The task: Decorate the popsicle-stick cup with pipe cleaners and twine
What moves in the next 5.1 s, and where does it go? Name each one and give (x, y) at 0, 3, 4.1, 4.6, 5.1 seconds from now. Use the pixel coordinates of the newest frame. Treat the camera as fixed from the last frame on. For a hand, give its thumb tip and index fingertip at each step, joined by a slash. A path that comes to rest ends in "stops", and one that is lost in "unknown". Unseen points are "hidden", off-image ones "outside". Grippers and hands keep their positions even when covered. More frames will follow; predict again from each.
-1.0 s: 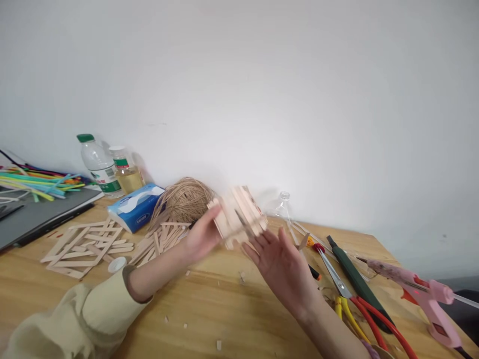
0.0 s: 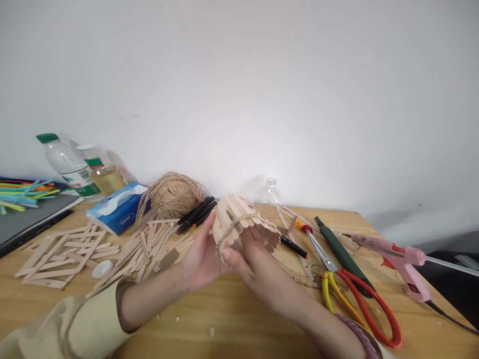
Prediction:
popsicle-stick cup: (244, 228) (236, 243) (223, 240) (216, 239) (226, 248)
cream pipe cleaner: hidden (300, 241) (192, 295) (207, 290) (221, 288)
left hand: (218, 213)/(248, 222) (222, 226)/(235, 223) unknown
right hand: (220, 249)/(224, 216) (323, 269)/(311, 262) (238, 257)/(227, 241) (236, 253)/(245, 232) (244, 276)/(241, 212)

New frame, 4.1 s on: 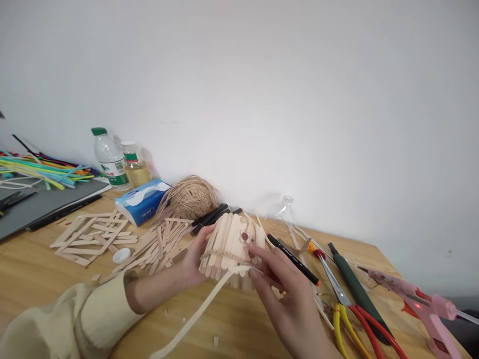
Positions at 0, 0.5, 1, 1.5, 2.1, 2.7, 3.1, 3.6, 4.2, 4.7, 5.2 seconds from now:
popsicle-stick cup: (240, 250) (234, 247) (242, 258) (241, 269) (229, 249) (239, 253) (242, 248) (245, 244) (241, 251) (238, 269) (243, 261)
cream pipe cleaner: (210, 298) (224, 297) (235, 298) (253, 295) (224, 215) (207, 247) (216, 247) (225, 245) (222, 253) stops
right hand: (255, 270)/(246, 251) (255, 266)/(262, 246) (258, 290)/(259, 226) (256, 293)/(243, 229) (246, 235)/(231, 207) (244, 254)/(238, 255) (253, 257)/(250, 255) (262, 261)/(256, 261) (269, 251)/(263, 241) (259, 261)/(262, 267) (264, 251)/(267, 257)

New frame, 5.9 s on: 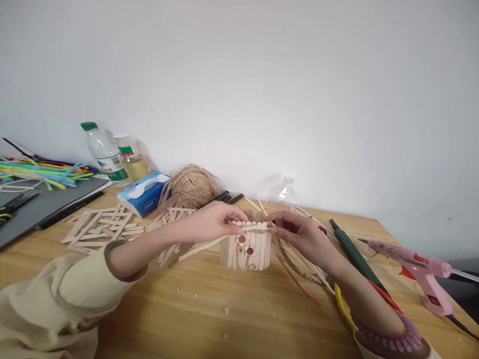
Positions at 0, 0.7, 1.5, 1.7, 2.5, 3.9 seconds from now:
popsicle-stick cup: (246, 242) (246, 246) (246, 245) (247, 245) (248, 242) (252, 284)
cream pipe cleaner: (224, 237) (235, 233) (242, 225) (233, 260) (242, 228) (241, 256)
left hand: (246, 231)/(250, 231) (239, 239)/(257, 243) (241, 230)/(266, 229) (256, 233)/(261, 238) (247, 234)/(246, 235) unknown
right hand: (269, 228)/(265, 221) (271, 236)/(271, 243) (270, 236)/(262, 234) (273, 235)/(262, 233) (276, 231)/(276, 237) (288, 250)/(290, 249)

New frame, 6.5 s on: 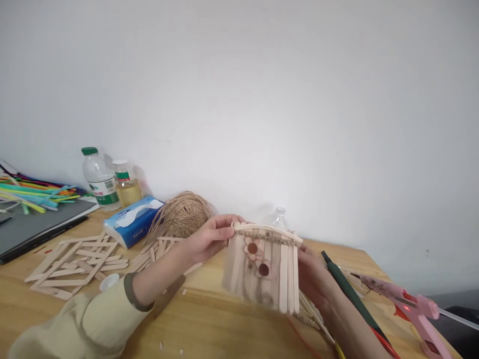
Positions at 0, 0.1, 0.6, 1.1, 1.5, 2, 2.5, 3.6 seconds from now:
popsicle-stick cup: (263, 267) (254, 251) (253, 247) (262, 261) (266, 276) (265, 279) (265, 268) (270, 284)
cream pipe cleaner: (262, 228) (276, 247) (262, 246) (266, 252) (265, 254) (262, 258) (266, 252) (266, 260)
left hand: (237, 233)/(240, 233) (241, 234)/(235, 234) (256, 246)/(245, 244) (258, 254)/(257, 251) (259, 255)/(251, 260) (258, 258)/(248, 258) (250, 252)/(242, 251) (244, 256)/(238, 253)
right hand: (284, 243)/(275, 239) (290, 234)/(289, 229) (275, 253)/(265, 244) (277, 251)/(272, 259) (277, 255)/(273, 258) (277, 261)/(269, 264) (288, 253)/(286, 253) (299, 265)/(282, 249)

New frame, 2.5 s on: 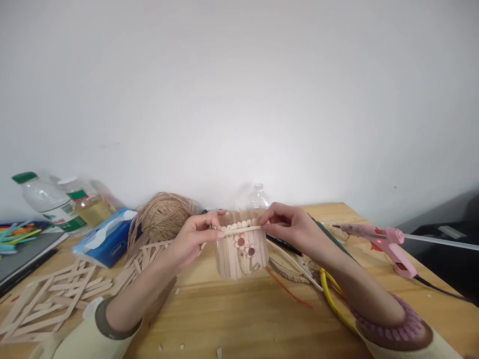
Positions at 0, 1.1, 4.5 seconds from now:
popsicle-stick cup: (242, 246) (244, 260) (215, 237)
cream pipe cleaner: (241, 230) (238, 238) (220, 210)
left hand: (225, 235)/(216, 236) (215, 241)/(210, 240) (203, 219)/(211, 210)
right hand: (263, 225)/(261, 225) (268, 234)/(254, 223) (244, 241)/(244, 246)

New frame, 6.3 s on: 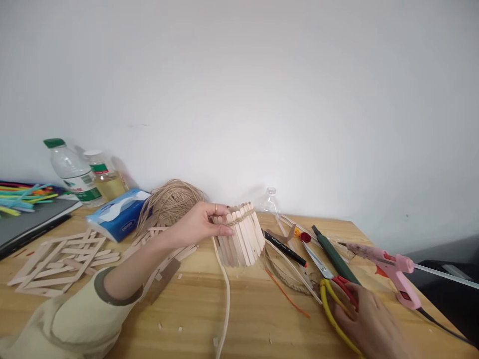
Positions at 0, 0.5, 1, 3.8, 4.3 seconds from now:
popsicle-stick cup: (239, 235) (240, 259) (240, 291) (222, 225) (224, 247)
red and yellow scissors: (330, 278) (315, 275) (291, 269) (271, 270) (271, 270)
pink pipe cleaner: hidden hidden hidden (344, 269) (255, 233)
left hand: (236, 232)/(230, 231) (240, 245)/(234, 242) (243, 277)/(254, 259) (229, 220)/(227, 214) (232, 235)/(235, 232)

